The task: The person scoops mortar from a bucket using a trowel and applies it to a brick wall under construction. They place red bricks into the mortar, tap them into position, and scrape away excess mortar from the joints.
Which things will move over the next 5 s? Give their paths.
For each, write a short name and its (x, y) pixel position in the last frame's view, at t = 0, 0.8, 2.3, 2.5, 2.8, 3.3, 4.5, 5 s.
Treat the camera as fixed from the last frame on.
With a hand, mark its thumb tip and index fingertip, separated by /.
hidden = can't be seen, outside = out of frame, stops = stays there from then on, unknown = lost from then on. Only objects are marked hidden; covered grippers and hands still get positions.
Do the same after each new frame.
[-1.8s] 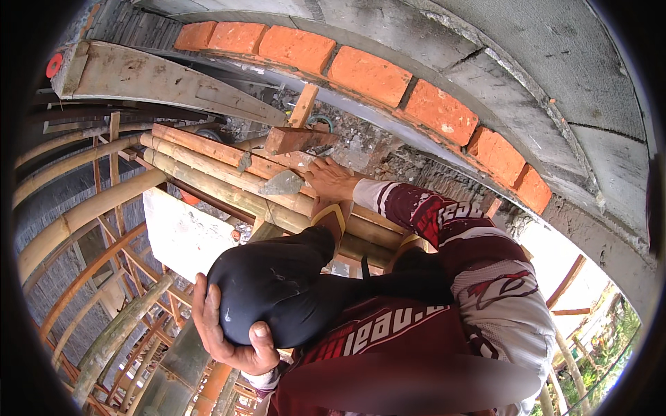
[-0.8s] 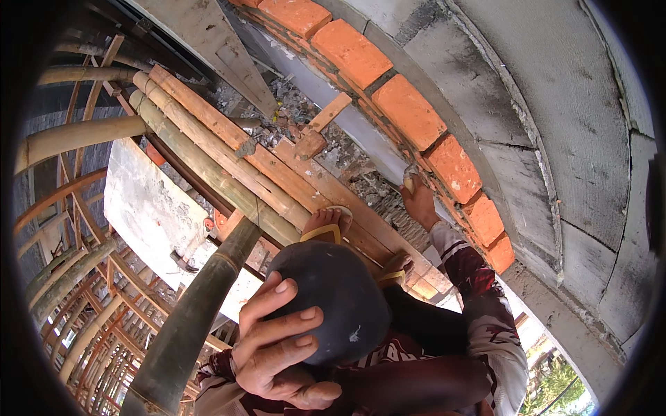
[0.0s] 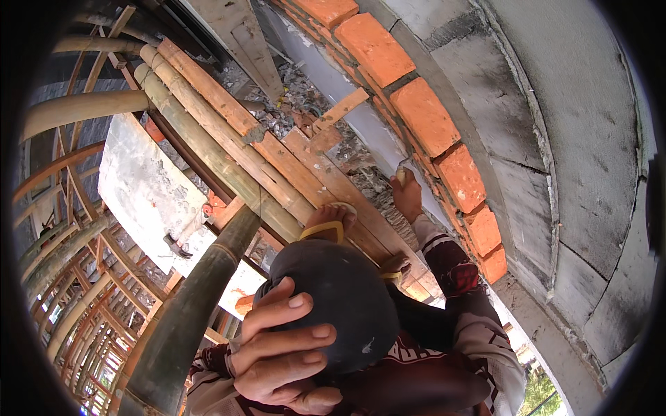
metal trowel with wooden handle: (403, 170) (439, 208) (430, 246) (430, 252) (429, 244) (406, 224) (412, 229) (419, 221)
left hand: (342, 411)/(306, 357) outside/(276, 360) (345, 292)/(312, 219) (344, 278)/(316, 213) (339, 261)/(319, 201) (282, 247)/(270, 186) (277, 213)/(264, 160) (267, 217)/(259, 162)
right hand: (394, 178)/(404, 170) (432, 218)/(441, 212) (424, 261)/(431, 252) (422, 265)/(421, 260) (433, 239)/(428, 236) (408, 233)/(405, 226) (423, 229)/(418, 222) (422, 228)/(417, 220)

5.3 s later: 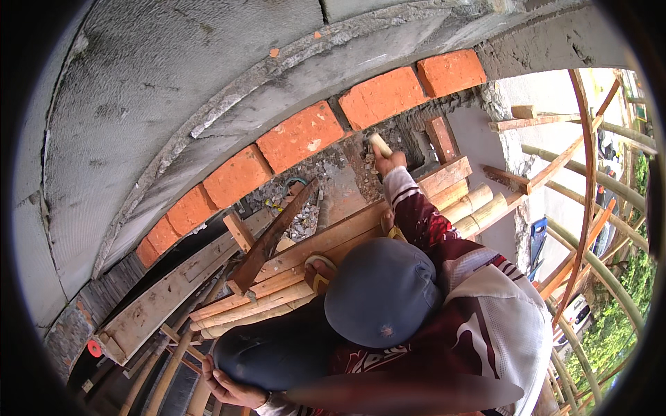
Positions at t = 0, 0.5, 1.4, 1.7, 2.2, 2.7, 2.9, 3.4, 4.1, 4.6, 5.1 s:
metal trowel with wooden handle: (387, 152) (386, 145) (378, 143) (404, 145) (415, 139) (414, 140) (414, 140) (406, 134) (410, 128) (405, 136) (378, 168)
left hand: (212, 373)/(205, 359) (211, 374)/(203, 360) (223, 382)/(213, 369) (219, 382)/(210, 367) (211, 374)/(204, 360) (208, 368)/(199, 354) (209, 367)/(200, 352) (210, 367)/(201, 352) (207, 365)/(199, 351) (203, 358)/(198, 343) (219, 356)/(209, 342)
right hand: (390, 146)/(382, 143) (392, 141)/(385, 140) (385, 145)/(375, 143) (408, 143)/(402, 141) (420, 139)/(413, 138) (417, 137)/(412, 136) (419, 139)/(413, 139) (416, 136)/(407, 135) (417, 129)/(408, 125) (414, 135)/(405, 133) (371, 162)/(365, 166)

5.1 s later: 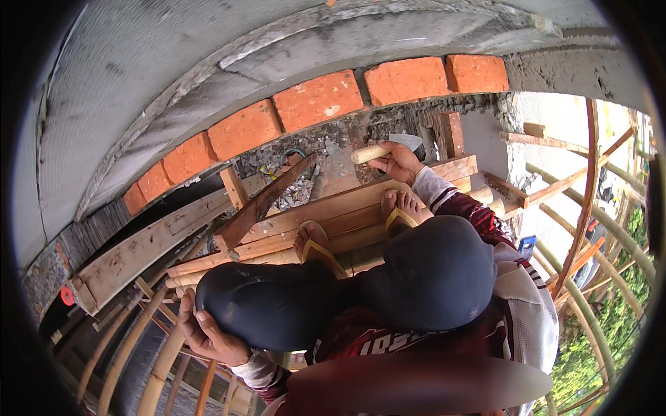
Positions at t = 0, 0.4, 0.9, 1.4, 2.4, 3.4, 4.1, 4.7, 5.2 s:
metal trowel with wooden handle: (387, 149) (393, 166) (317, 191) (319, 171) (293, 178) (312, 172) (343, 179) (360, 166) (348, 159)
left hand: (197, 314)/(187, 296) (213, 337)/(195, 316) (236, 373)/(206, 354) (252, 408)/(229, 395) (265, 415)/(243, 403) unknown
right hand: (381, 141)/(375, 144) (391, 166)/(392, 177) (326, 181)/(318, 181) (327, 167)/(326, 165) (304, 176)/(299, 172) (323, 157)/(317, 156) (352, 166)/(343, 166) (368, 152)/(359, 151) (362, 145)/(356, 143)

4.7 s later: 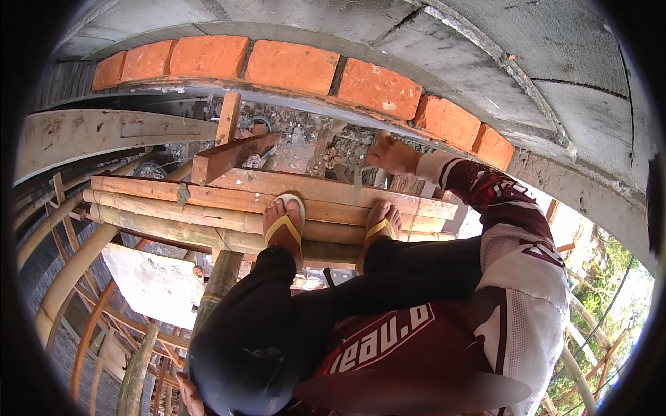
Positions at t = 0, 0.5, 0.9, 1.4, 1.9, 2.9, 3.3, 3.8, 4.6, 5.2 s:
metal trowel with wooden handle: (364, 166) (355, 154) (297, 146) (146, 204) (153, 142) (165, 132) (174, 125) (183, 123) (171, 125) (176, 126)
left hand: outside/(184, 397) (251, 411)/(197, 382) (261, 407)/(208, 378) (174, 197)/(182, 169) (146, 128)/(159, 120) (158, 126)/(170, 116) (163, 118)/(174, 113) (178, 114)/(184, 111) (163, 114)/(174, 110) (172, 115)/(182, 112)
right hand: (379, 158)/(372, 153) (376, 149)/(371, 144) (315, 148)/(300, 141) (197, 196)/(160, 168) (416, 106)/(406, 73) (515, 194)/(517, 182) (511, 199)/(514, 187) (512, 208)/(515, 194) stops

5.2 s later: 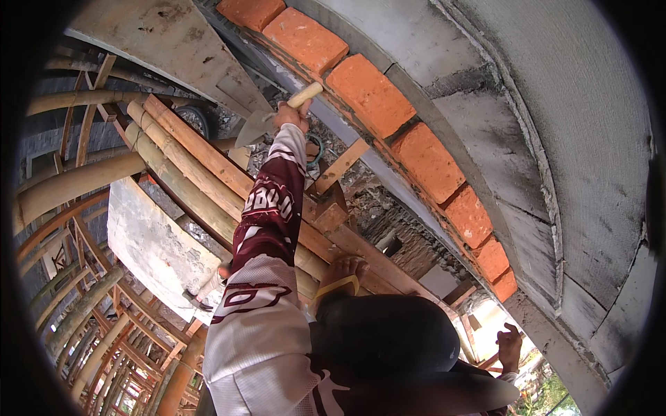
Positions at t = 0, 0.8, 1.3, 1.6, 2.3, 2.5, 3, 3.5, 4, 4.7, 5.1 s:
metal trowel with wooden handle: (274, 116) (277, 118) (270, 124) (272, 120) (272, 110) (270, 112) (255, 114) (261, 115) (479, 292) (463, 295) (466, 261)
left hand: (278, 104)/(286, 107) (279, 105)/(286, 108) (296, 116)/(286, 121) (294, 115)/(285, 121) (267, 102)/(282, 103) (272, 99)/(284, 102) (258, 98)/(268, 99) (290, 112)/(306, 111) (484, 334)/(472, 302) (325, 358)/(294, 312) (428, 393)/(427, 382)
right hand: (501, 334)/(506, 325) (498, 334)/(503, 325) (496, 338)/(504, 328) (491, 346)/(497, 336) (497, 341)/(505, 330) (498, 340)/(507, 328) (500, 329)/(509, 318) (463, 317)/(482, 294) (434, 332)/(461, 295) (441, 327)/(454, 302) (445, 297)/(455, 275)

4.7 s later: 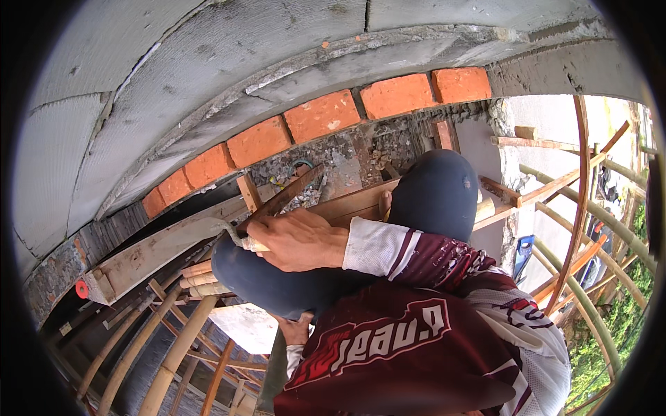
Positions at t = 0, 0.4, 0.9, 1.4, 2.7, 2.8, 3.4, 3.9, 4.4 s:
metal trowel with wooden handle: (231, 233) (249, 199) (268, 184) (283, 172) (305, 169) (307, 160) (297, 166) (295, 175) (292, 174)
left hand: (304, 310)/(273, 295) (294, 306)/(288, 296) (496, 207)/(498, 195) (324, 263)/(315, 257) (313, 328)/(275, 348) (313, 334)/(281, 352) (309, 332)/(276, 343) (347, 339)/(359, 329) (325, 329)/(291, 341)
right hand: (271, 250)/(260, 229) (281, 221)/(274, 202) (320, 191)/(317, 172) (309, 180)/(309, 162) (309, 176)/(306, 167) (314, 166)/(307, 157) (303, 175)/(304, 170) stops

